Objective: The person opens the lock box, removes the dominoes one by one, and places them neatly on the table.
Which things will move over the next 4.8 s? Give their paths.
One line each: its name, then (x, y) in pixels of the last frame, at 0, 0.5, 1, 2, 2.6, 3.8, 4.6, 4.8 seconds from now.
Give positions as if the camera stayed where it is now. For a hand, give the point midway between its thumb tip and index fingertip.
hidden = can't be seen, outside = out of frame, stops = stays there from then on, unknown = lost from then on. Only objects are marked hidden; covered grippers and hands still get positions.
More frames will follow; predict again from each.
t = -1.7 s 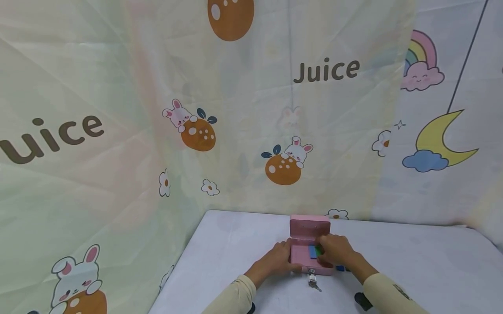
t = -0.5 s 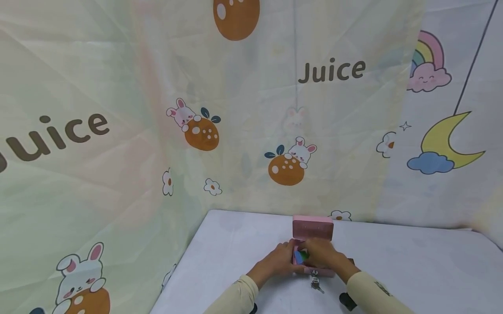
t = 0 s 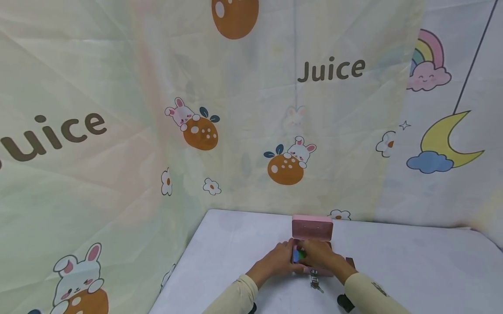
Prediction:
green domino: (303, 255) (302, 256) (302, 255) (303, 255) (310, 253) (326, 251) (332, 251) (335, 250)
right hand: (300, 257) (301, 258) (303, 260) (303, 258) (308, 257) (326, 256) (332, 256) (335, 257)

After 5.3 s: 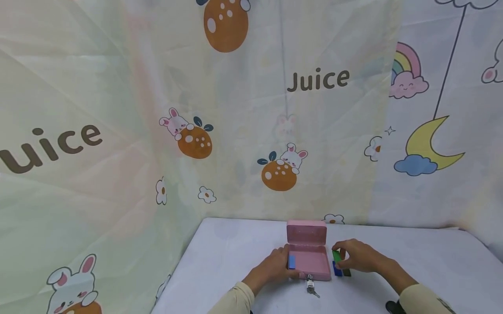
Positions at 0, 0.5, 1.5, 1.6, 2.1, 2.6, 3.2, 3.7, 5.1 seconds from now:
green domino: (336, 256) (345, 259) (354, 267) stops
right hand: (337, 262) (345, 265) (353, 273) (353, 273) (353, 272) (343, 264) (316, 259) (304, 262) (293, 263)

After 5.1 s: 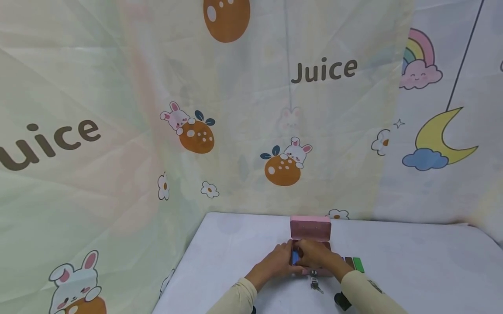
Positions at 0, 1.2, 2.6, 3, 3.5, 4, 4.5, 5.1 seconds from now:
light blue domino: (296, 257) (297, 254) (318, 251) (327, 251) (337, 250) (347, 252) (359, 256) (367, 262)
right hand: (296, 259) (297, 260) (318, 255) (326, 256) (337, 255) (348, 257) (359, 260) (368, 267)

